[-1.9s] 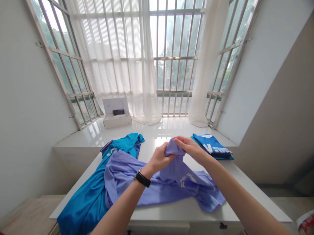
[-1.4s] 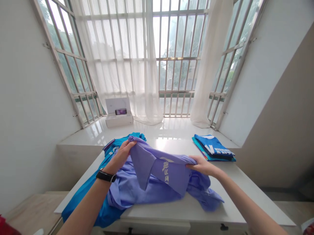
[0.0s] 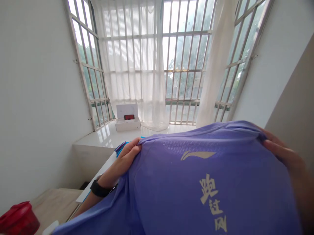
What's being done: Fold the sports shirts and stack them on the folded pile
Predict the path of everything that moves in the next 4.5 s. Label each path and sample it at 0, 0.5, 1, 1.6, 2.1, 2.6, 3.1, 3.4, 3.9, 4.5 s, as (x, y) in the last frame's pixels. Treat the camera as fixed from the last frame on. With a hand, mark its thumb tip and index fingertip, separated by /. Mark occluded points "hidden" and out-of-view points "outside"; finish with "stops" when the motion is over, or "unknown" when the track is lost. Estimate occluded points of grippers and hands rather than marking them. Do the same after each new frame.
purple sports shirt: (201, 189) (188, 173) (173, 181) (171, 179) (171, 178) (172, 177) (168, 177) (160, 175) stops
left hand: (141, 147)/(143, 151) (133, 141)/(137, 142) (163, 161)/(160, 154) (150, 156)/(149, 148) (138, 153)/(133, 151) (137, 154)/(133, 155) (135, 133)/(134, 133) (125, 137)/(124, 135) (170, 156)/(167, 152) (170, 156)/(168, 150)

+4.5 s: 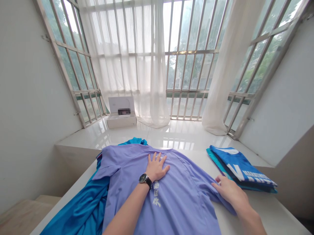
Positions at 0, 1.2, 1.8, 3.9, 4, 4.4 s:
purple sports shirt: (158, 191) (156, 182) (153, 180) hidden (157, 182) (158, 188)
left hand: (170, 167)/(167, 157) (198, 177)/(200, 171) (199, 169)/(192, 166) (191, 166)/(185, 155) (193, 166)/(185, 155) (185, 168)/(180, 155)
right hand: (213, 182)/(216, 186) (205, 170)/(203, 168) (208, 168)/(208, 169) unknown

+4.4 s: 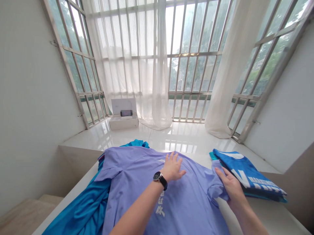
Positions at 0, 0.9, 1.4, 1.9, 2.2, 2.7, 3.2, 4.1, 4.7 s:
purple sports shirt: (159, 193) (155, 192) (152, 190) stops
left hand: (187, 172)/(182, 158) (176, 174)/(175, 170) (184, 199)/(181, 182) (184, 194)/(183, 190) (181, 188)/(181, 188) (182, 188)/(180, 191) (180, 182)/(181, 183) (182, 188)/(187, 186) (180, 188)/(187, 189)
right hand: (211, 168)/(213, 164) (198, 175)/(197, 171) (200, 171)/(199, 166) (199, 167)/(197, 169) (201, 167)/(201, 167) stops

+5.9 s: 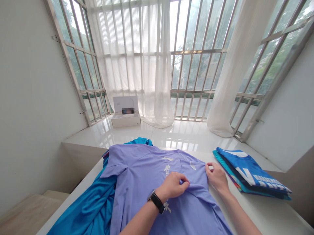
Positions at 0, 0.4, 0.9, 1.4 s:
right hand: (206, 165)/(206, 167) (207, 165)/(206, 165) (185, 163)/(184, 157) (185, 154)/(185, 156)

